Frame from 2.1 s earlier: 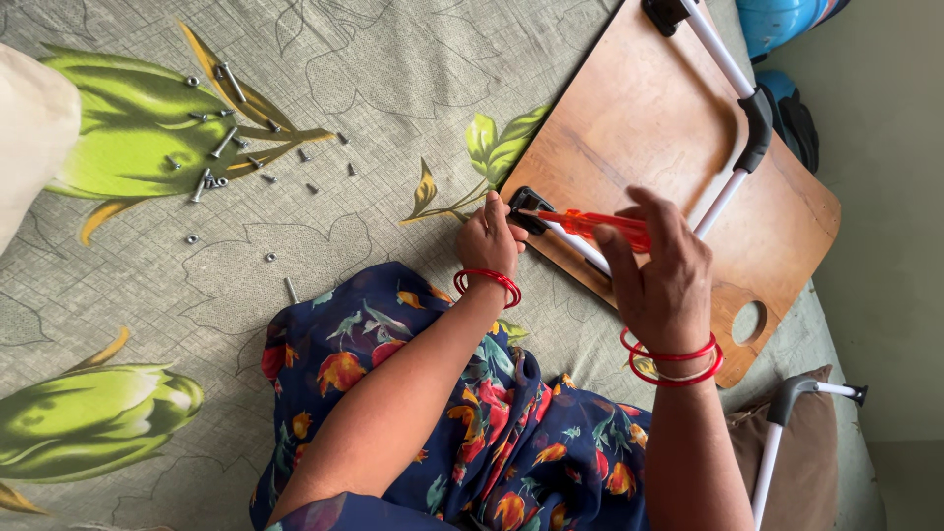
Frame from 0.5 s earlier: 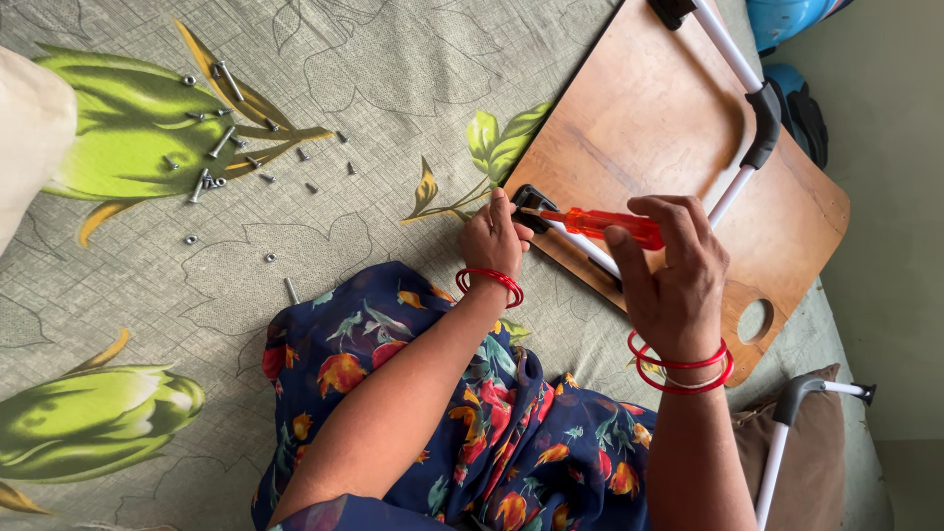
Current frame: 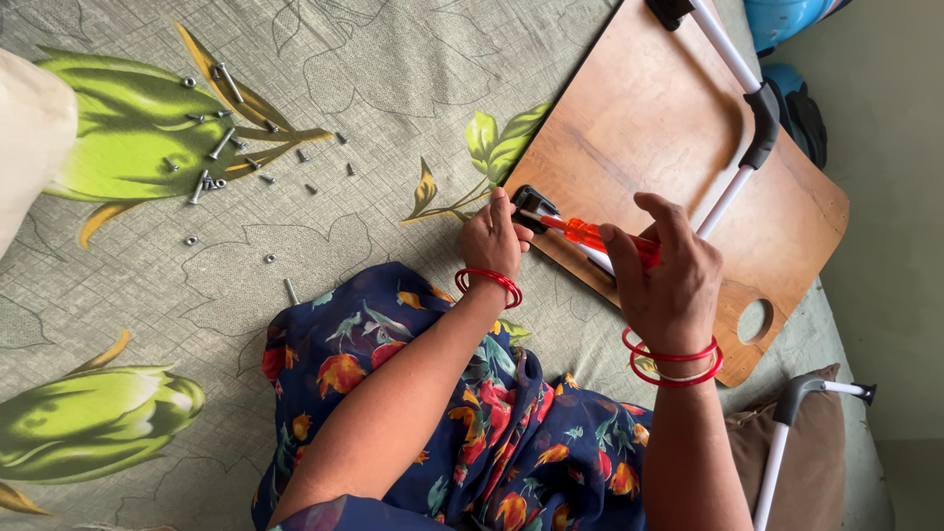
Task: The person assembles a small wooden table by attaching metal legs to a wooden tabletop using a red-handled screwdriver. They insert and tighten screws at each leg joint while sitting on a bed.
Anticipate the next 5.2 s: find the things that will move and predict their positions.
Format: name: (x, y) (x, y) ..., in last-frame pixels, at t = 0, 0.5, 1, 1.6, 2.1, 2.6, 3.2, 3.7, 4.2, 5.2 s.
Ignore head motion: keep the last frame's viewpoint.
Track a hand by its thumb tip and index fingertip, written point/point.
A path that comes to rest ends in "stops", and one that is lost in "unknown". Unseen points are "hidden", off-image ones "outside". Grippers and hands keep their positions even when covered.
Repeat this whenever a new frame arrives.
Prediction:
red-handled screwdriver: (593, 236) (600, 224) (596, 231) (593, 230) (593, 229) (597, 219) (600, 226) (598, 225) (611, 226) (611, 257)
left hand: (496, 188)/(517, 207) (496, 187)/(517, 208) (498, 183)/(517, 212) (497, 182)/(517, 211) (499, 182)/(518, 214) (496, 182)/(519, 210) (496, 184)/(517, 211) (494, 183)/(518, 212) (499, 187)/(523, 218) (384, 145)/(393, 142)
right hand: (610, 227)/(638, 201) (613, 226)/(631, 199) (622, 225)/(631, 221) (613, 229)/(630, 214) (615, 222)/(636, 213) (623, 232)/(622, 218) (621, 226)/(649, 197) (618, 226)/(637, 203) (638, 228)/(660, 213) (645, 265)/(655, 258)

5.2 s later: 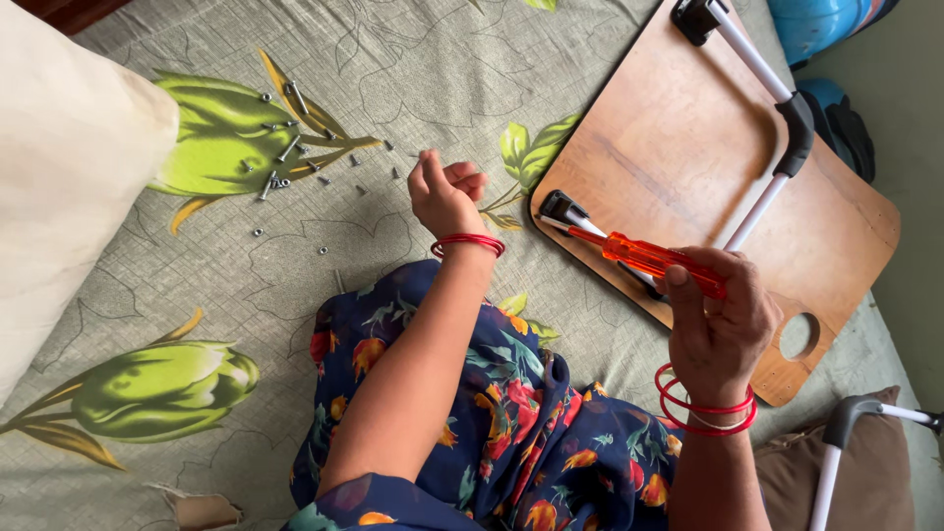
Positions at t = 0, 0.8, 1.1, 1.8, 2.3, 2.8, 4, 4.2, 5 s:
red-handled screwdriver: (640, 255) (745, 256) (732, 245) (742, 237) (740, 195) (711, 219) (682, 223) (676, 226) (668, 229)
wooden tabletop with attached metal leg: (711, 189) (795, 181) (815, 177) (823, 188) (810, 186) (790, 191) (756, 192) (745, 193) (734, 198)
left hand: (431, 158)/(439, 156) (592, 183)/(578, 171) (583, 167)/(570, 159) (586, 166)/(574, 158) (584, 165)/(571, 159) (587, 167)/(578, 162) (626, 245)/(630, 236) (633, 244)/(637, 235) (586, 169)/(599, 150)
right hand: (674, 263)/(684, 256) (781, 270)/(824, 256) (749, 254)/(790, 235) (755, 242)/(793, 222) (754, 183)/(782, 162) (748, 229)/(747, 224) (725, 199)/(696, 195) (712, 197)/(720, 210) (685, 238)/(699, 238)

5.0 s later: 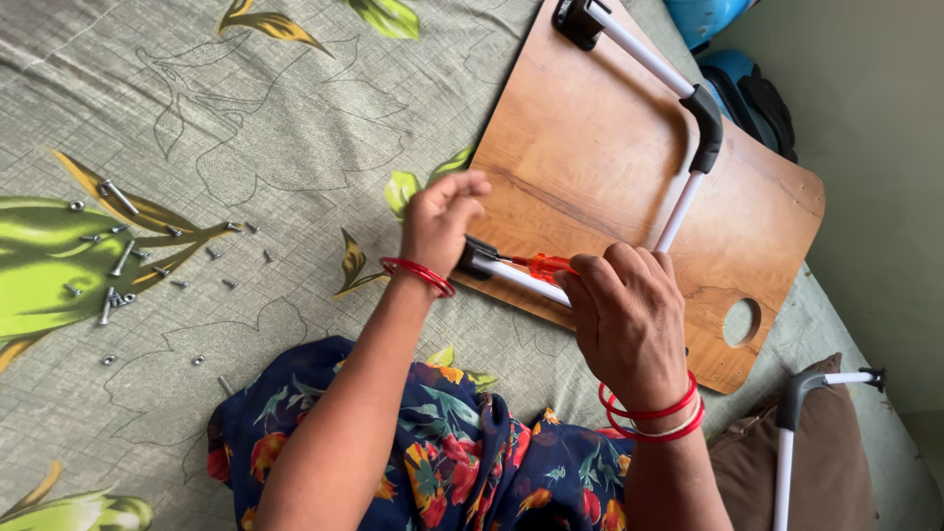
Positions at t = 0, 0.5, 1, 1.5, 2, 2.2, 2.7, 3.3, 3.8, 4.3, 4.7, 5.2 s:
red-handled screwdriver: (546, 267) (561, 274) (561, 275) (552, 274) (558, 276) (555, 276) (569, 279) (562, 276) (561, 282) (565, 277) (545, 276) (549, 279)
left hand: (475, 197)/(485, 174) (523, 212)/(540, 223) (523, 211)/(541, 224) (529, 213)/(545, 229) (532, 214)/(548, 227) (532, 214)/(548, 226) (534, 213)/(549, 224) (536, 212)/(550, 223) (534, 210)/(546, 223) (535, 212)/(547, 223) (535, 213)/(545, 227) (539, 215)/(548, 235)
right hand: (563, 274)/(576, 272) (576, 273)/(597, 247) (579, 281)/(602, 279) (584, 300)/(577, 280) (585, 286)/(599, 271) (586, 290)/(590, 274) (587, 287)/(621, 281) (583, 291)/(607, 257) (588, 287)/(606, 269) (590, 284)/(620, 275) (566, 307)/(570, 287) (580, 302)/(579, 274)

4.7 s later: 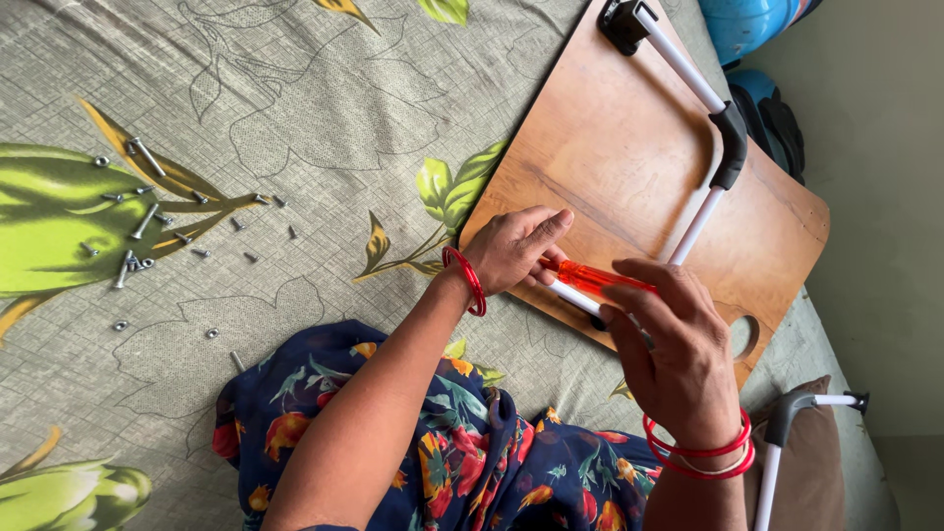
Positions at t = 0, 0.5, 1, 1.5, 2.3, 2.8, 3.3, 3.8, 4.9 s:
left hand: (565, 214)/(566, 228) (569, 216)/(569, 237) (569, 219)/(568, 238) (571, 222)/(566, 244) (569, 222)/(566, 229) (573, 228)/(570, 233) (571, 228)/(567, 231) (574, 229)/(570, 235) (516, 182)/(508, 192)
right hand: (605, 312)/(613, 292) (612, 308)/(613, 280) (624, 290)/(650, 272) (589, 326)/(592, 288) (591, 321)/(598, 296) (612, 294)/(631, 281) (606, 301)/(632, 280) (616, 298)/(644, 277) (613, 308)/(607, 294)

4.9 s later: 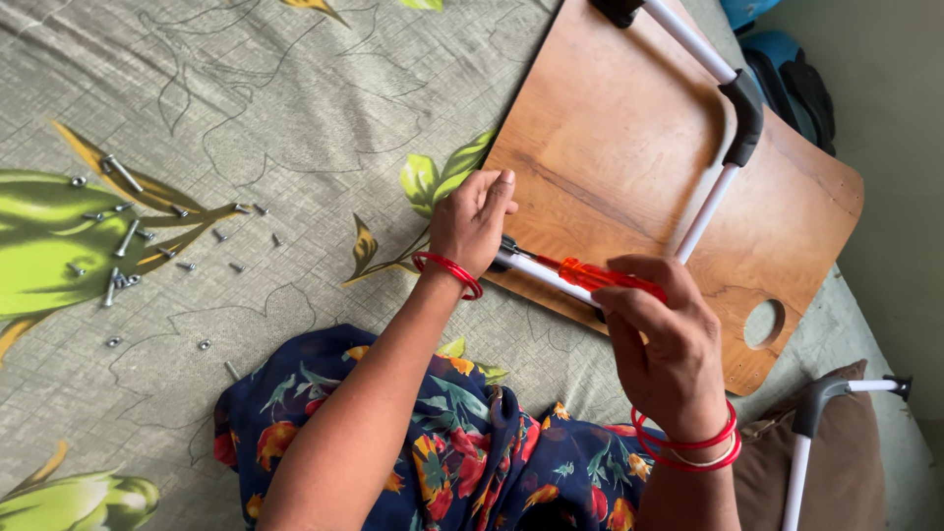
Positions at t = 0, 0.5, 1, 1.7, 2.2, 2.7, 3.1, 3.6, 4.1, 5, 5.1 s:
red-handled screwdriver: (590, 276) (589, 279) (588, 296) (588, 294) (591, 288) (597, 280) (608, 295) (640, 334) (659, 327) (642, 322) (641, 319)
wooden tabletop with attached metal leg: (661, 192) (672, 186) (660, 195) (651, 193) (651, 196) (653, 199) (707, 200) (759, 228) (769, 218) (751, 211) (751, 212)
left hand: (509, 173)/(505, 183) (522, 185)/(508, 189) (513, 176)/(497, 172) (503, 173)/(492, 171) (503, 173)/(488, 170) (505, 179)/(481, 168) (509, 188)/(478, 176) (526, 215)/(494, 228) (553, 246)/(528, 255) (557, 243)/(518, 233) (557, 243)/(518, 233)
right hand: (606, 302)/(597, 288) (603, 298)/(613, 284) (611, 291)/(646, 263) (674, 298)/(618, 247) (609, 290)/(633, 275) (618, 283)/(644, 258) (622, 297)/(644, 281) (640, 345)/(672, 328) (647, 344)/(688, 304) (645, 335)/(670, 308) (650, 334)/(670, 310)

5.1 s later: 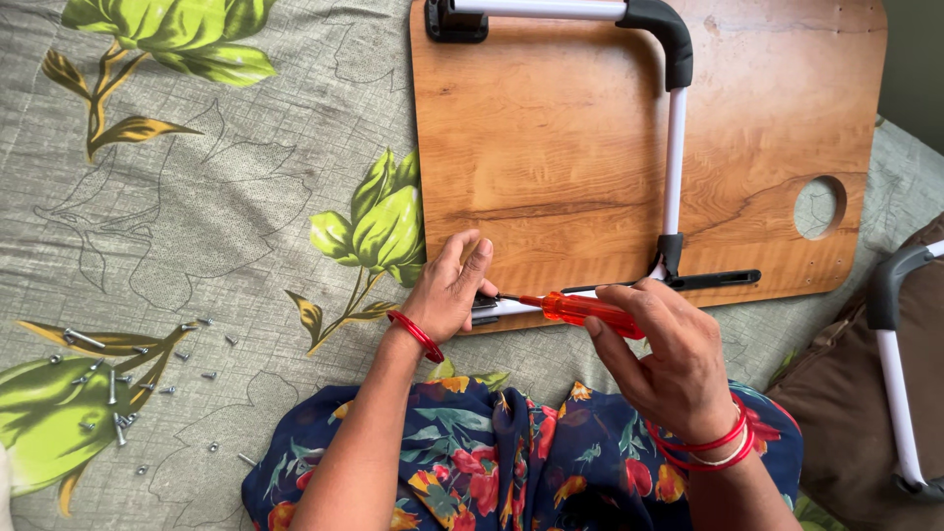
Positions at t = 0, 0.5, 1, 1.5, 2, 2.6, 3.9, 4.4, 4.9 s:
left hand: (487, 244)/(475, 233) (487, 245)/(478, 239) (484, 245)/(479, 244) (487, 245)/(485, 252) stops
right hand: (589, 321)/(602, 291) (590, 317)/(613, 290) (595, 305)/(621, 264) (626, 288)/(622, 251) (609, 298)/(623, 292) (600, 334)/(599, 303) (589, 313)/(608, 275) (588, 344)/(587, 309) (591, 316)/(612, 276)

